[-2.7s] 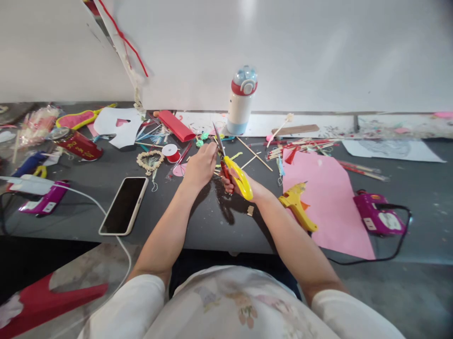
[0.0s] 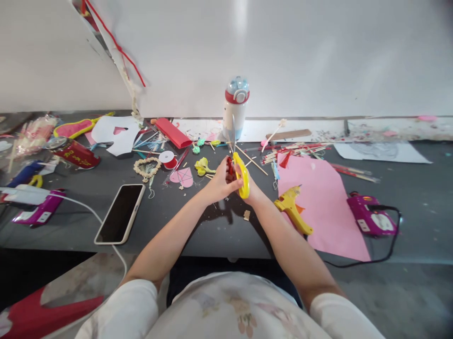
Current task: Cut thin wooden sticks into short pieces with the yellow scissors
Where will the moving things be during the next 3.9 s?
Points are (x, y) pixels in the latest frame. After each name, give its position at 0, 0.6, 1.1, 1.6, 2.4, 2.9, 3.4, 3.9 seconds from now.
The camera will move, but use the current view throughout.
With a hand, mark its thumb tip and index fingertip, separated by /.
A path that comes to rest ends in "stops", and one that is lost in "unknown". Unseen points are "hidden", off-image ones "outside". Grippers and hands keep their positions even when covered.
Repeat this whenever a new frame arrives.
left hand: (244, 179)/(237, 156) (245, 183)/(234, 156) (244, 177)/(234, 160) (242, 176)/(235, 158) (238, 175)/(235, 179) (228, 165)/(221, 177) (223, 160)/(218, 173) (223, 161)/(218, 174)
right hand: (230, 164)/(227, 170) (230, 167)/(228, 173) (230, 166)/(231, 172) (231, 164)/(229, 171) (238, 160)/(237, 166) (242, 151)/(236, 163) (243, 154)/(235, 164) (238, 157)/(231, 167)

